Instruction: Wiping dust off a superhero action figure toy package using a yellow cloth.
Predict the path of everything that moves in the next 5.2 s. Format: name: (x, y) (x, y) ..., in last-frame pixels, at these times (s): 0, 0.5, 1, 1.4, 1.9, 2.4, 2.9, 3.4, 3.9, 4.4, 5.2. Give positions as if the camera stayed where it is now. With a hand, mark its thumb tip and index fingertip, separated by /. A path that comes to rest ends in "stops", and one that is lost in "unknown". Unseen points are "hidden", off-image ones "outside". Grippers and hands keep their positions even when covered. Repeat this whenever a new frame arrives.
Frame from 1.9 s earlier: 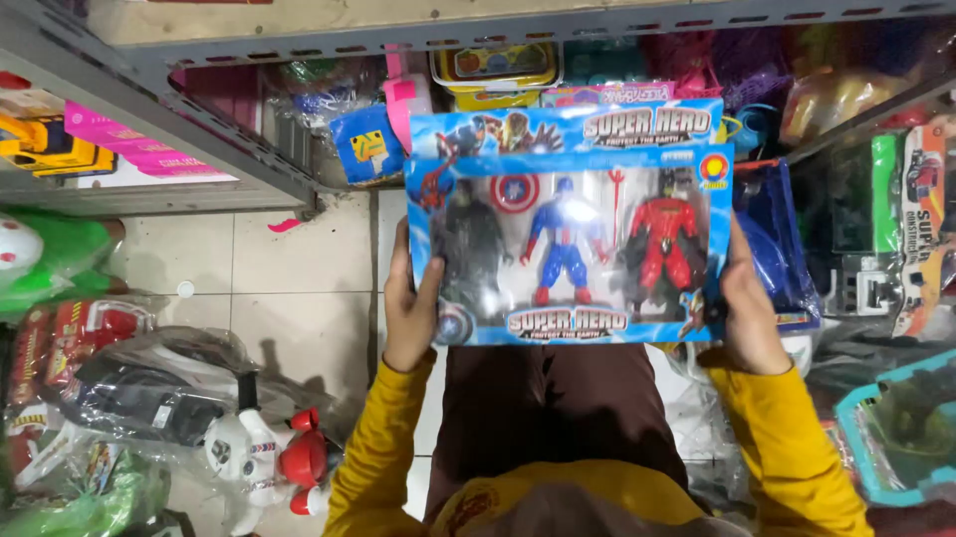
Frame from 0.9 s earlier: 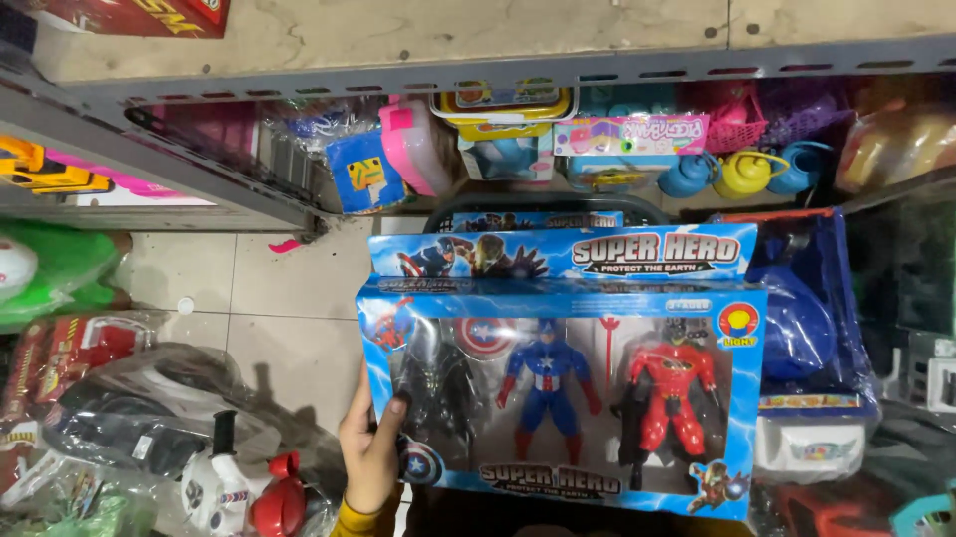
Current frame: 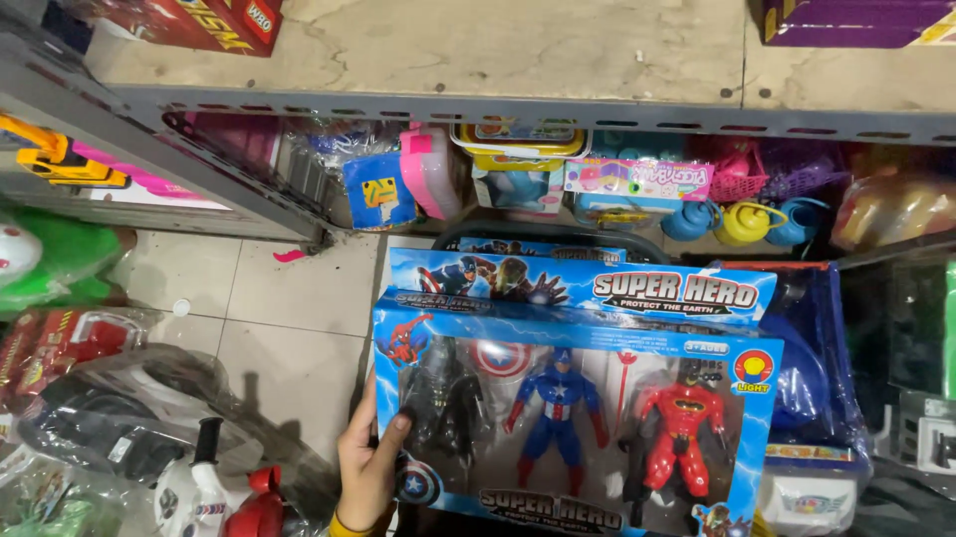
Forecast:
blue Super Hero action figure box: (574, 406) (543, 416) (507, 453) (503, 448) (513, 452) (533, 478) (522, 467) (519, 465) (521, 468) (523, 477) (527, 481)
folded yellow cloth: hidden hidden outside (565, 522) (675, 455) outside (676, 483) outside (617, 511) (593, 496) (454, 511)
left hand: (405, 417)/(383, 368) (380, 446)/(354, 388) (357, 496)/(324, 431) (359, 494)/(334, 432) (364, 486)/(342, 427) (385, 492)/(358, 430) (382, 490)/(353, 433) (378, 493)/(347, 438) (381, 495)/(348, 435) (377, 501)/(349, 441) (308, 519)/(353, 438)
right hand: (616, 371)/(630, 351) (703, 459)/(717, 434) outside outside/(498, 502) (585, 507)/(594, 432) outside/(548, 522) (591, 517)/(602, 446) outside outside/(549, 485) outside/(522, 469) outside/(388, 501)

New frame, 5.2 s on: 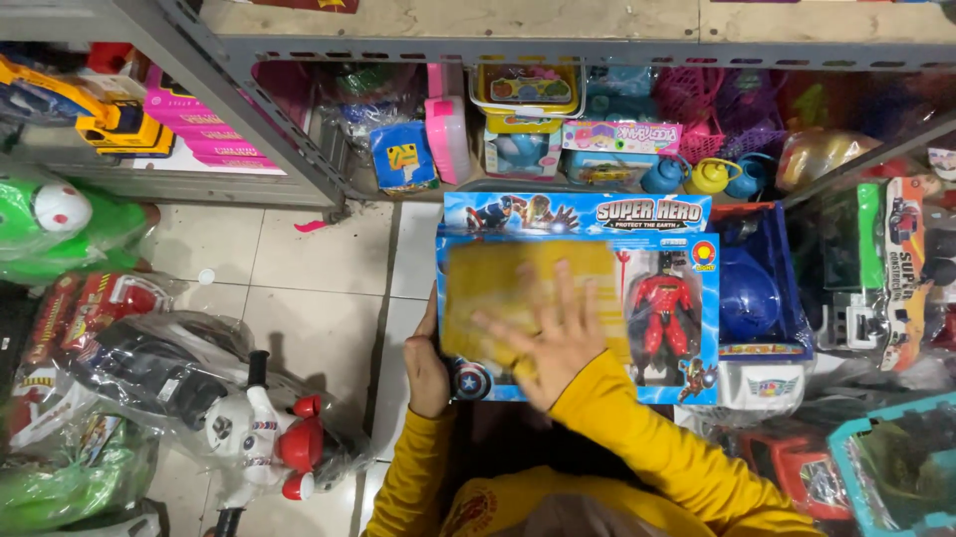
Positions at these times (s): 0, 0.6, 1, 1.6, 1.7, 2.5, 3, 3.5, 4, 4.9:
folded yellow cloth: (533, 306) (498, 295) (525, 330) (590, 352) (657, 323) (607, 368) (684, 325) (662, 270) (623, 344) (597, 366)
left hand: (419, 331)/(438, 289) (409, 347)/(450, 313) (398, 349)/(441, 301) (451, 326)/(436, 293) (450, 324)/(436, 291) (453, 320)/(442, 287) stops
right hand: (513, 353)/(488, 297) (482, 343)/(449, 297) (518, 376)/(484, 326) (574, 402)/(554, 352) (594, 381)/(591, 326) (590, 411)/(588, 353) (625, 368)/(645, 308) (616, 320)/(613, 258) (608, 396)/(600, 330) (581, 408)/(579, 346)

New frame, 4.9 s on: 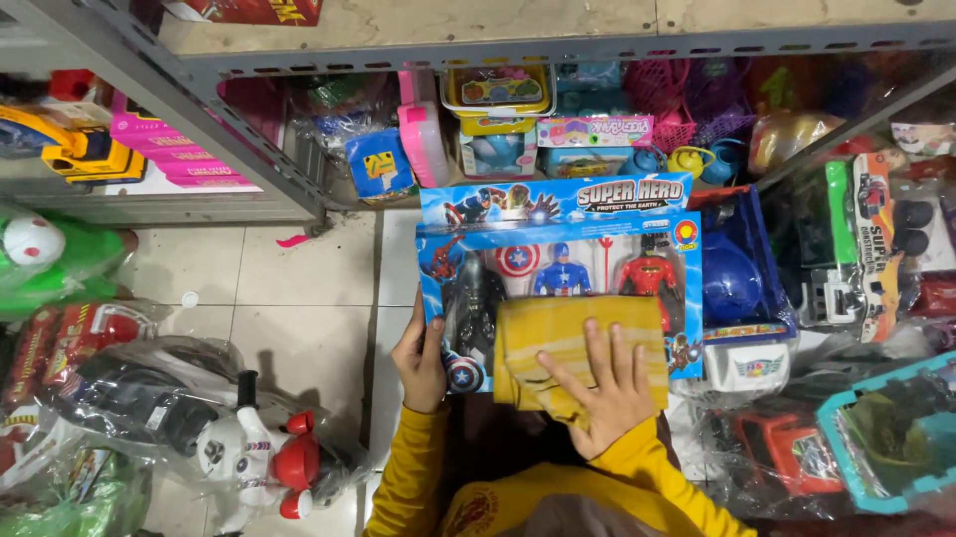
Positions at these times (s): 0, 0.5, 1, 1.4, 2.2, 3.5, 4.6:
folded yellow cloth: (581, 355) (641, 250) (536, 293) (537, 249) (516, 341) (675, 319) (613, 270)
left hand: (438, 320)/(422, 287) (435, 324)/(419, 292) (436, 320)/(425, 290) (402, 328)/(423, 286) (387, 337)/(431, 274) (455, 323)/(427, 282) (455, 323)/(429, 286)
right hand: (569, 398)/(561, 337) (587, 303)/(587, 241) (536, 347)/(500, 286) (504, 321)/(474, 261) (518, 389)/(475, 342) (619, 373)/(625, 309) (575, 318)/(573, 260)

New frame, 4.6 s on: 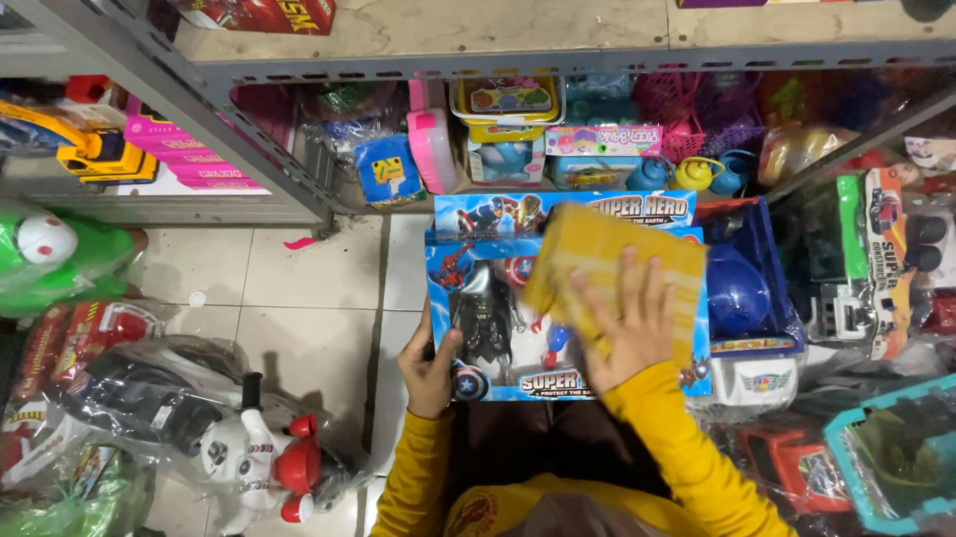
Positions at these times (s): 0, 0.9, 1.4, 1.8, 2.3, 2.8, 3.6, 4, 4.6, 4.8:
blue Super Hero action figure box: (566, 297) (579, 327) (572, 322) (576, 318) (572, 317) (563, 319) (566, 320) (562, 322) (571, 318) (573, 317)
folded yellow cloth: (617, 282) (644, 321) (605, 301) (487, 323) (541, 360) (611, 387) (616, 347) (581, 332) (500, 329) (527, 286)
left hand: (458, 332)/(432, 293) (457, 344)/(441, 310) (456, 343)/(439, 310) (417, 360)/(437, 351) (388, 368)/(436, 309) (455, 345)/(432, 309) (457, 346)/(434, 310) (451, 348)/(432, 313) (394, 370)/(435, 323) (394, 373)/(435, 323)
right hand: (579, 329)/(577, 271) (613, 377)/(606, 311) (568, 361)/(558, 294) (489, 373)/(452, 320) (531, 419)/(490, 367) (604, 436)/(583, 379) (602, 392)/(593, 328) (581, 379)/(559, 319) (504, 373)/(467, 322) (504, 351)/(469, 297)

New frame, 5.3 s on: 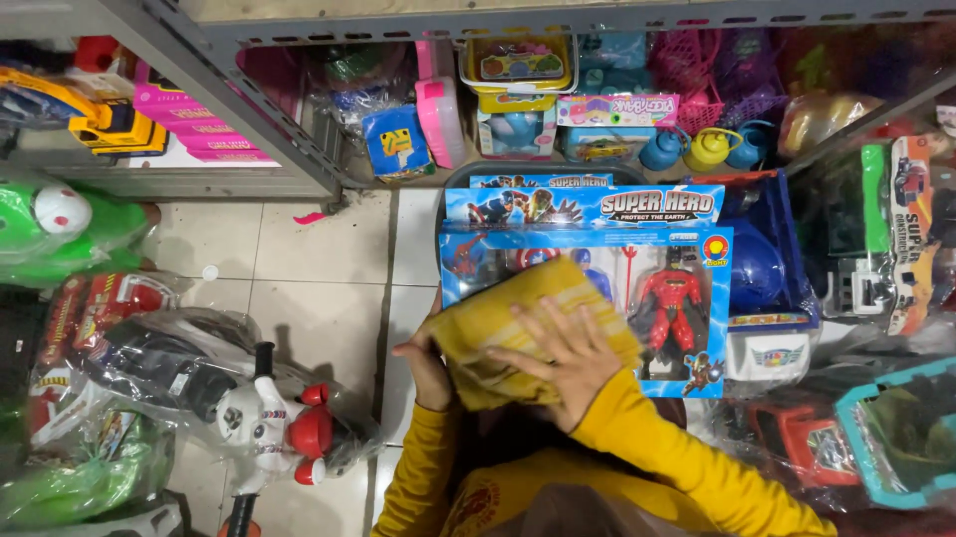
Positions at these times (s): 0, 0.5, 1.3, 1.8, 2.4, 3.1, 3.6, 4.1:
folded yellow cloth: (529, 334) (608, 360) (715, 275) (577, 311) (493, 295) (591, 339) (644, 350) (707, 258)
left hand: (387, 341)/(446, 283) (477, 319)/(448, 278) (476, 323)/(449, 283) (476, 322)/(449, 282) (411, 330)/(442, 303) (432, 320)/(444, 280) (481, 317)/(449, 274) (482, 323)/(451, 282)
right hand: (546, 384)/(495, 339) (598, 412)/(579, 355) (659, 332)/(667, 266) (576, 360)/(543, 303) (494, 340)/(455, 295) (596, 397)/(556, 347) (629, 401)/(620, 334) (638, 313)/(645, 246)

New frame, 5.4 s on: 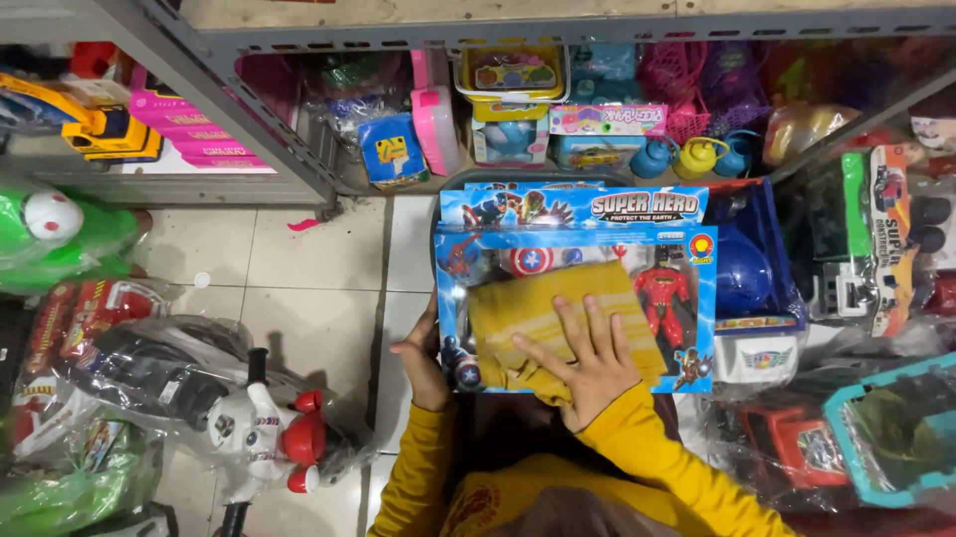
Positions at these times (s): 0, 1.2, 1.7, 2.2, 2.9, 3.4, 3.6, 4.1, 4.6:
folded yellow cloth: (563, 328) (632, 313) (636, 268) (527, 269) (639, 324) (625, 359) (659, 323) (648, 274) (552, 287)
left hand: (389, 350)/(441, 290) (468, 323)/(442, 287) (462, 324)/(443, 292) (401, 339)/(444, 303) (407, 331)/(440, 286) (467, 320)/(443, 286) (463, 321)/(440, 287) (462, 323)/(440, 290) (422, 327)/(438, 299)
right hand: (567, 390)/(518, 331) (622, 365)/(597, 303) (608, 319)/(584, 261) (513, 325)/(501, 276) (615, 381)/(600, 316) (619, 415)/(592, 355) (629, 384)/(617, 319) (622, 317)/(612, 263) (541, 352)/(513, 294)

